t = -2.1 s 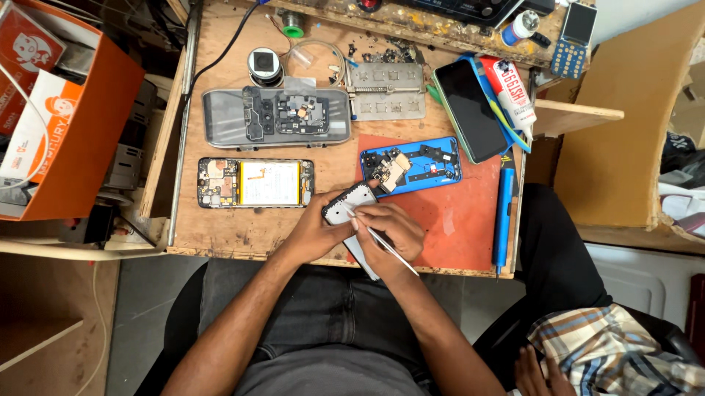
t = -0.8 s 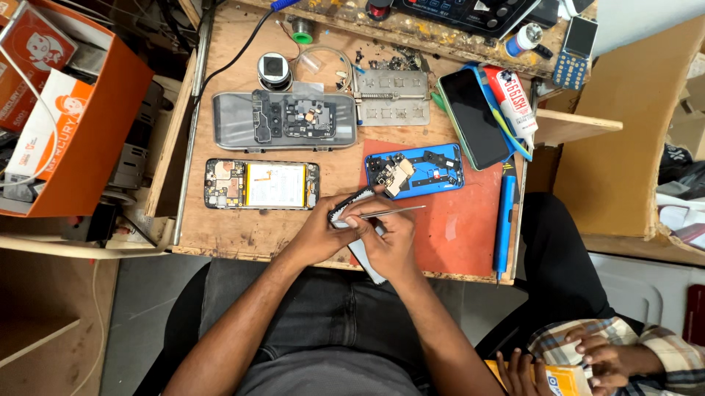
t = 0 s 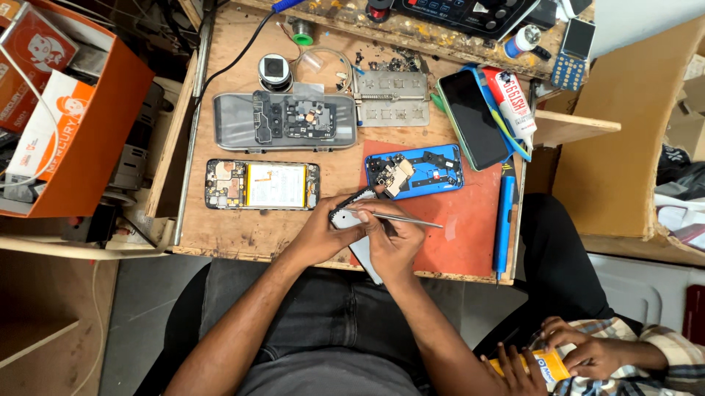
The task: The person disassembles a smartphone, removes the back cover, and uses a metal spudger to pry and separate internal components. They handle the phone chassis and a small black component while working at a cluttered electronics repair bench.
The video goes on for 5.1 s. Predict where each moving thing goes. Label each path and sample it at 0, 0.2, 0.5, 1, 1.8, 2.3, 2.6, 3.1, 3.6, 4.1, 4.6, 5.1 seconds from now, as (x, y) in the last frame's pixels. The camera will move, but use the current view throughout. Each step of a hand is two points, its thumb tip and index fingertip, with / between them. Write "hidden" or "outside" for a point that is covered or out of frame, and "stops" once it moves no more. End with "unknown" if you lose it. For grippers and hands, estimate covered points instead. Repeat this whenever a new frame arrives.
thin metal spudger: (402, 219) (405, 219) (395, 223) (404, 213) (413, 218) (410, 222) (394, 244) stops
right hand: (361, 211)/(359, 206) (365, 209)/(362, 205) (361, 211)/(359, 206) (363, 207)/(363, 201) (372, 204)/(372, 199) (370, 205)/(372, 202) (360, 216)/(372, 218) stops

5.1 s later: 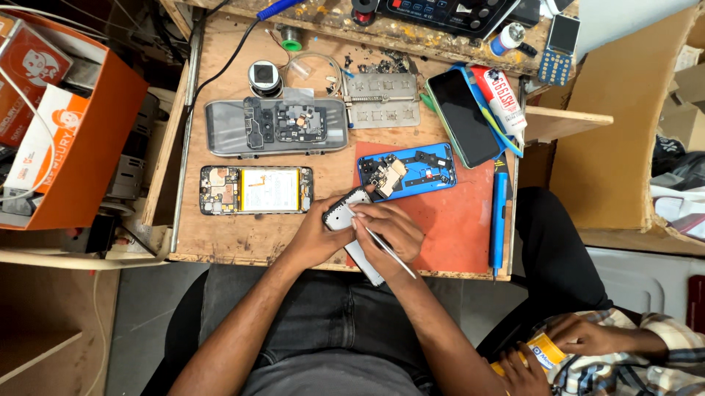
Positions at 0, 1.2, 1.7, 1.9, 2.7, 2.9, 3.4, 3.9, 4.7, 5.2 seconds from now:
left hand: (359, 229)/(366, 202) (359, 228)/(365, 208) (361, 229)/(364, 213) (360, 229)/(364, 213) (361, 229)/(368, 201) (361, 229)/(368, 201) (362, 228)/(368, 203) (361, 229)/(364, 212) (363, 230)/(370, 181) (362, 230)/(370, 181)

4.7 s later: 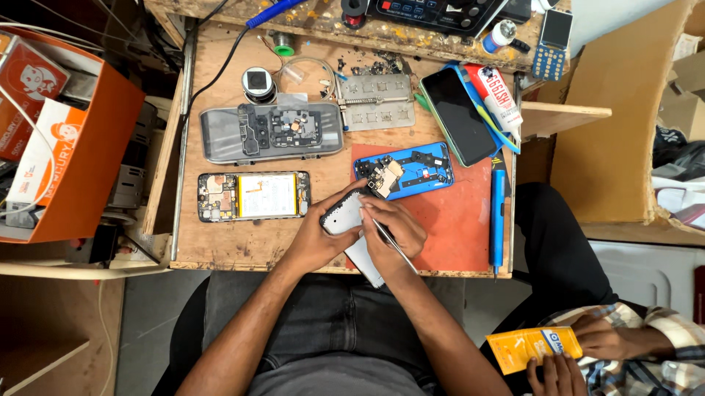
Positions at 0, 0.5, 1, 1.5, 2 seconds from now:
left hand: (360, 232)/(365, 182) (359, 232)/(365, 182) (359, 231)/(365, 184) (360, 232)/(361, 185) (361, 222)/(350, 200)

